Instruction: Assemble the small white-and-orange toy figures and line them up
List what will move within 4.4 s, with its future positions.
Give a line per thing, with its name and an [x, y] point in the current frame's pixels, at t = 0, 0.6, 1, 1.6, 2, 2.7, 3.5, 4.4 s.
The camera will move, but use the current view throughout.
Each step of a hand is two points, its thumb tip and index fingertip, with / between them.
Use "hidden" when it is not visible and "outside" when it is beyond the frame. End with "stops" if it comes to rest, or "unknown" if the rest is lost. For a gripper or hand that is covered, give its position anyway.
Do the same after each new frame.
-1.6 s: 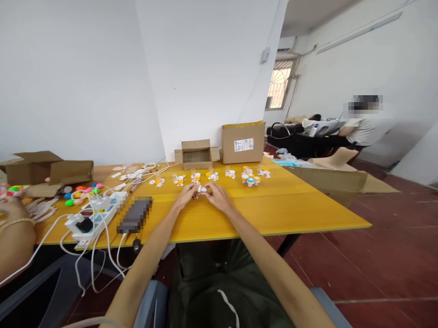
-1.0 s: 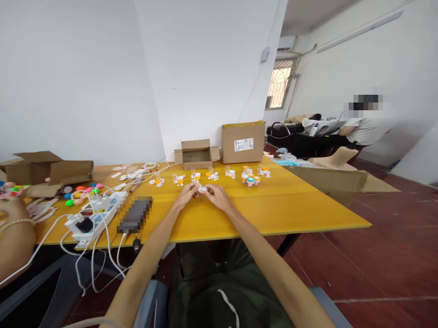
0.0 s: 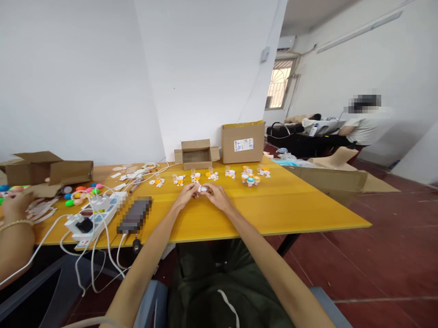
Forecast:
left hand: [201, 185]/[201, 191] [201, 183]/[200, 192] [202, 186]/[202, 189] [204, 192]/[204, 185] [202, 193]/[201, 180] [206, 194]/[203, 185] [202, 188]/[202, 185] [203, 189]/[202, 184]
right hand: [201, 192]/[199, 190] [202, 192]/[200, 190] [201, 191]/[201, 192] [202, 186]/[207, 197] [202, 187]/[206, 196] [201, 188]/[203, 194] stops

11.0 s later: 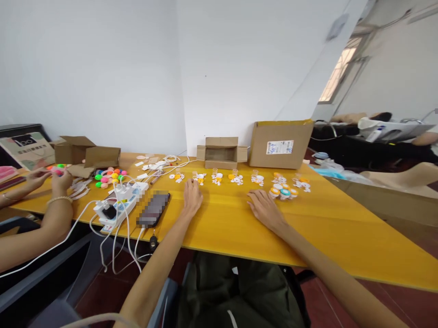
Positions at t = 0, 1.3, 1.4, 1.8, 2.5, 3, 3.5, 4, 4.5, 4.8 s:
round orange toy cap: [178, 177] hidden hidden hidden hidden hidden hidden [224, 208] [224, 204] [225, 202]
white toy disc: [172, 177] hidden hidden hidden hidden hidden [231, 201] stops
bunch of small white toy parts: [179, 180] hidden hidden hidden hidden hidden [233, 212] stops
left hand: [196, 193]/[200, 186] [184, 179]/[185, 177] [183, 180]/[184, 178] [182, 186]/[184, 182] [193, 204]/[199, 196] [227, 217]/[235, 208] [233, 215]/[240, 210] [223, 210]/[227, 211] [217, 209]/[226, 205] [215, 212]/[222, 203]
right hand: [248, 200]/[243, 197] [246, 207]/[237, 201] [246, 206]/[238, 201] [245, 206]/[237, 201] [244, 205]/[237, 201] [244, 204]/[235, 200] [240, 206]/[231, 195] [240, 198]/[235, 192] [235, 209]/[231, 211] [237, 206]/[231, 206]

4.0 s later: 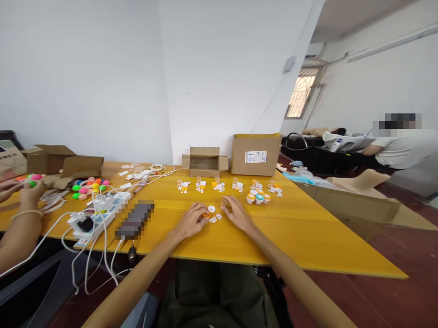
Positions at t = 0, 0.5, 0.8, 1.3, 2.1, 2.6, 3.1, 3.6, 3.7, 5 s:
round orange toy cap: [205, 215] [206, 211] [207, 210] [207, 210] [207, 210] [207, 210] [207, 210] hidden hidden [204, 202]
bunch of small white toy parts: [215, 219] [215, 219] [215, 219] [215, 219] [212, 223] [209, 225] stops
left hand: [206, 218]/[210, 219] [201, 217]/[209, 212] [199, 220]/[205, 211] [200, 216]/[203, 217] [197, 215]/[201, 216] [195, 208]/[198, 208] [204, 215]/[207, 212] [207, 217]/[209, 220] [207, 215]/[209, 219] [204, 200]/[205, 203]
right hand: [222, 206]/[218, 200] [218, 216]/[214, 218] [219, 213]/[214, 213] [219, 213]/[214, 213] [214, 221]/[209, 218] [218, 218]/[216, 218] [222, 215]/[220, 215] [222, 213]/[218, 214] [223, 212]/[218, 212] [217, 201]/[211, 202]

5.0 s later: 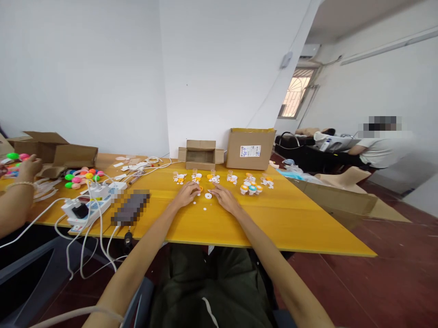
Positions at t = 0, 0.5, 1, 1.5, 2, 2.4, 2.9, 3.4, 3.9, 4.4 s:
left hand: [199, 192]/[200, 194] [206, 211]/[206, 208] [204, 205]/[203, 207] [196, 195]/[200, 194] [197, 193]/[200, 194] [200, 192]/[200, 196] [202, 208]/[202, 210] [194, 202]/[198, 203] [198, 200]/[198, 203] [198, 199]/[201, 200]
right hand: [211, 193]/[206, 194] [215, 190]/[209, 185] [217, 191]/[215, 191] [213, 193]/[210, 192] [209, 197]/[206, 200] [210, 197]/[206, 199] [211, 196]/[206, 197] [210, 196]/[206, 199] [202, 207]/[200, 208] [203, 202]/[198, 201]

